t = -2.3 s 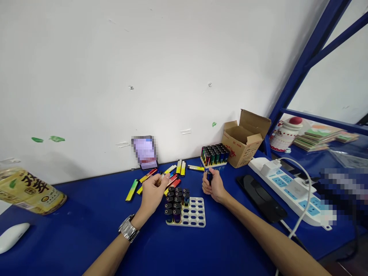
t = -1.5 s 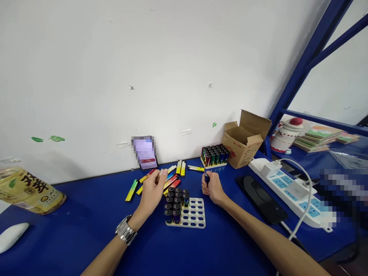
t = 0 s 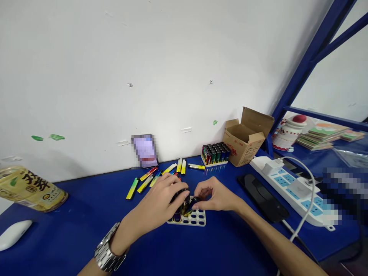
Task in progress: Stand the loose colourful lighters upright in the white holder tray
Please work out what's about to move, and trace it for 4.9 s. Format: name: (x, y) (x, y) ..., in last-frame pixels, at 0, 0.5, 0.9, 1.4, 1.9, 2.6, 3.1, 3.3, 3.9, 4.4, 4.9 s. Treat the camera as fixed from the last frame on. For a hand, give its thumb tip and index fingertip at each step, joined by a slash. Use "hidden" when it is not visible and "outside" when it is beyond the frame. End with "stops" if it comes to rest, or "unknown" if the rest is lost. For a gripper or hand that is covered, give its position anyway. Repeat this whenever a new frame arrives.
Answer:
red and yellow lighter: (172, 179) (172, 179) (172, 180) (163, 168) (156, 167) (155, 171) (155, 172) (155, 170) (186, 214) (183, 215) (183, 215)
gold and yellow lighter: (197, 166) (197, 166) (198, 168) (200, 174) (203, 172) (209, 176) (208, 175) (207, 175) (201, 184) (195, 190) (197, 192)
left hand: (186, 192)/(190, 189) (164, 186)/(170, 183) (162, 195)/(171, 189) (167, 176)/(165, 177) (162, 170)/(158, 173) (161, 169)/(156, 182) (157, 170)/(154, 182) (158, 165)/(158, 177) (191, 218)/(192, 216) (186, 216)/(185, 218) (184, 219)/(185, 218)
right hand: (193, 211)/(198, 203) (195, 182)/(190, 183) (196, 178)/(197, 174) (200, 178)/(198, 177) (198, 171)/(194, 167) (207, 164)/(208, 181) (207, 165)/(207, 181) (206, 165)/(207, 181) (197, 173)/(194, 180) (195, 183)/(192, 188) (195, 185)/(194, 190)

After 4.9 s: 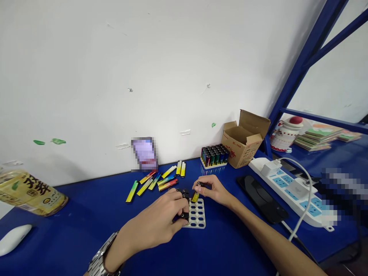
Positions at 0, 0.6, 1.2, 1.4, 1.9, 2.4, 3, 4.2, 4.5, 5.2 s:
red and yellow lighter: (168, 184) (168, 184) (164, 188) (160, 187) (151, 187) (154, 200) (154, 199) (199, 214) (199, 211) (199, 208)
gold and yellow lighter: (183, 169) (183, 169) (183, 169) (184, 169) (194, 172) (204, 175) (203, 175) (206, 178) (207, 182) (194, 206)
left hand: (184, 220)/(185, 220) (167, 184)/(168, 187) (165, 190)/(168, 186) (166, 188)/(164, 185) (161, 184)/(157, 184) (155, 180)/(156, 198) (155, 180)/(156, 198) (204, 203)/(200, 204) (198, 198)/(195, 200) (143, 153)/(143, 155)
right hand: (194, 187)/(193, 192) (191, 196)/(195, 201) (185, 173)/(183, 170) (185, 174)/(187, 172) (194, 175)/(192, 173) (205, 163)/(204, 180) (204, 166)/(205, 180) (206, 167)/(201, 174) (207, 172)/(204, 179) (202, 212)/(191, 207)

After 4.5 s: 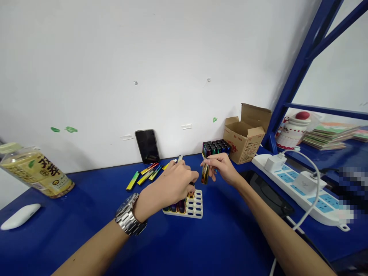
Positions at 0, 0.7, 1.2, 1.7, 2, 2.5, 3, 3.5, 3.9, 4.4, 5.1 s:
white holder tray: (185, 205) (185, 205) (185, 205) (182, 204) (183, 193) (168, 181) (165, 181) stops
gold and yellow lighter: (205, 172) (190, 195) (189, 193) (176, 175) stops
blue and yellow lighter: (169, 170) (169, 170) (169, 170) (167, 172) (160, 170) (134, 175) (141, 183) (140, 188) (139, 187) (139, 187) (142, 186)
gold and yellow lighter: (180, 159) (180, 159) (180, 159) (180, 159) (180, 159) (180, 159) (183, 158) (190, 158) (193, 164) (197, 162) (194, 160)
left hand: (195, 185)/(191, 187) (144, 143)/(144, 146) (148, 147)/(148, 149) (164, 177)/(167, 174) (159, 173)/(160, 175) (145, 175)/(140, 175) (143, 173)/(145, 183) (138, 174)/(141, 193) (139, 174)/(141, 192) (139, 175)/(142, 191) (140, 174)/(144, 191)
right hand: (205, 161)/(202, 168) (198, 199)/(187, 194) (190, 195)/(186, 193) (194, 224)/(192, 188) (193, 206)/(194, 182) (176, 182)/(181, 176) (181, 162)/(182, 162) (188, 159)/(187, 158) (191, 152)/(191, 159) (197, 152)/(196, 167) (195, 154)/(197, 166)

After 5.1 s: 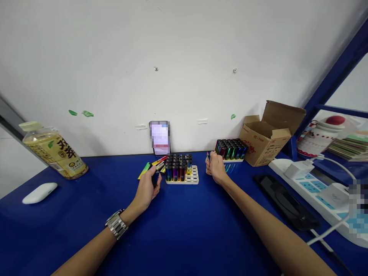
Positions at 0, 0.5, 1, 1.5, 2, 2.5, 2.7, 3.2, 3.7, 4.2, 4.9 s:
blue and yellow lighter: (155, 177) (156, 177) (156, 177) (158, 177) (179, 184) (191, 172) stops
gold and yellow lighter: (209, 157) (205, 159) (197, 170) (191, 169) (189, 164) stops
green and yellow lighter: (144, 170) (144, 170) (144, 170) (144, 170) (144, 170) (144, 170) (144, 170) (145, 172) (176, 178) (171, 179) (174, 182)
gold and yellow lighter: (158, 168) (158, 168) (158, 168) (158, 168) (158, 168) (158, 168) (155, 174) (153, 171) (187, 180) (212, 161) (209, 164)
left hand: (154, 164)/(157, 183) (155, 164)/(159, 181) (156, 164)/(158, 182) (154, 165)/(165, 177) (174, 189)/(179, 181) (156, 174)/(151, 173) (154, 177)/(150, 175) (147, 175)/(148, 176) (171, 188)/(173, 194) (172, 183)/(173, 175) (175, 186)/(176, 178)
right hand: (209, 150)/(211, 163) (205, 152)/(202, 160) (197, 159)/(196, 168) (196, 165)/(197, 171) (177, 178)/(178, 182) (190, 167)/(192, 165) (187, 170)/(193, 164) (190, 173)/(189, 165) (178, 184)/(174, 185) (209, 155)/(212, 164) (202, 167)/(212, 173)

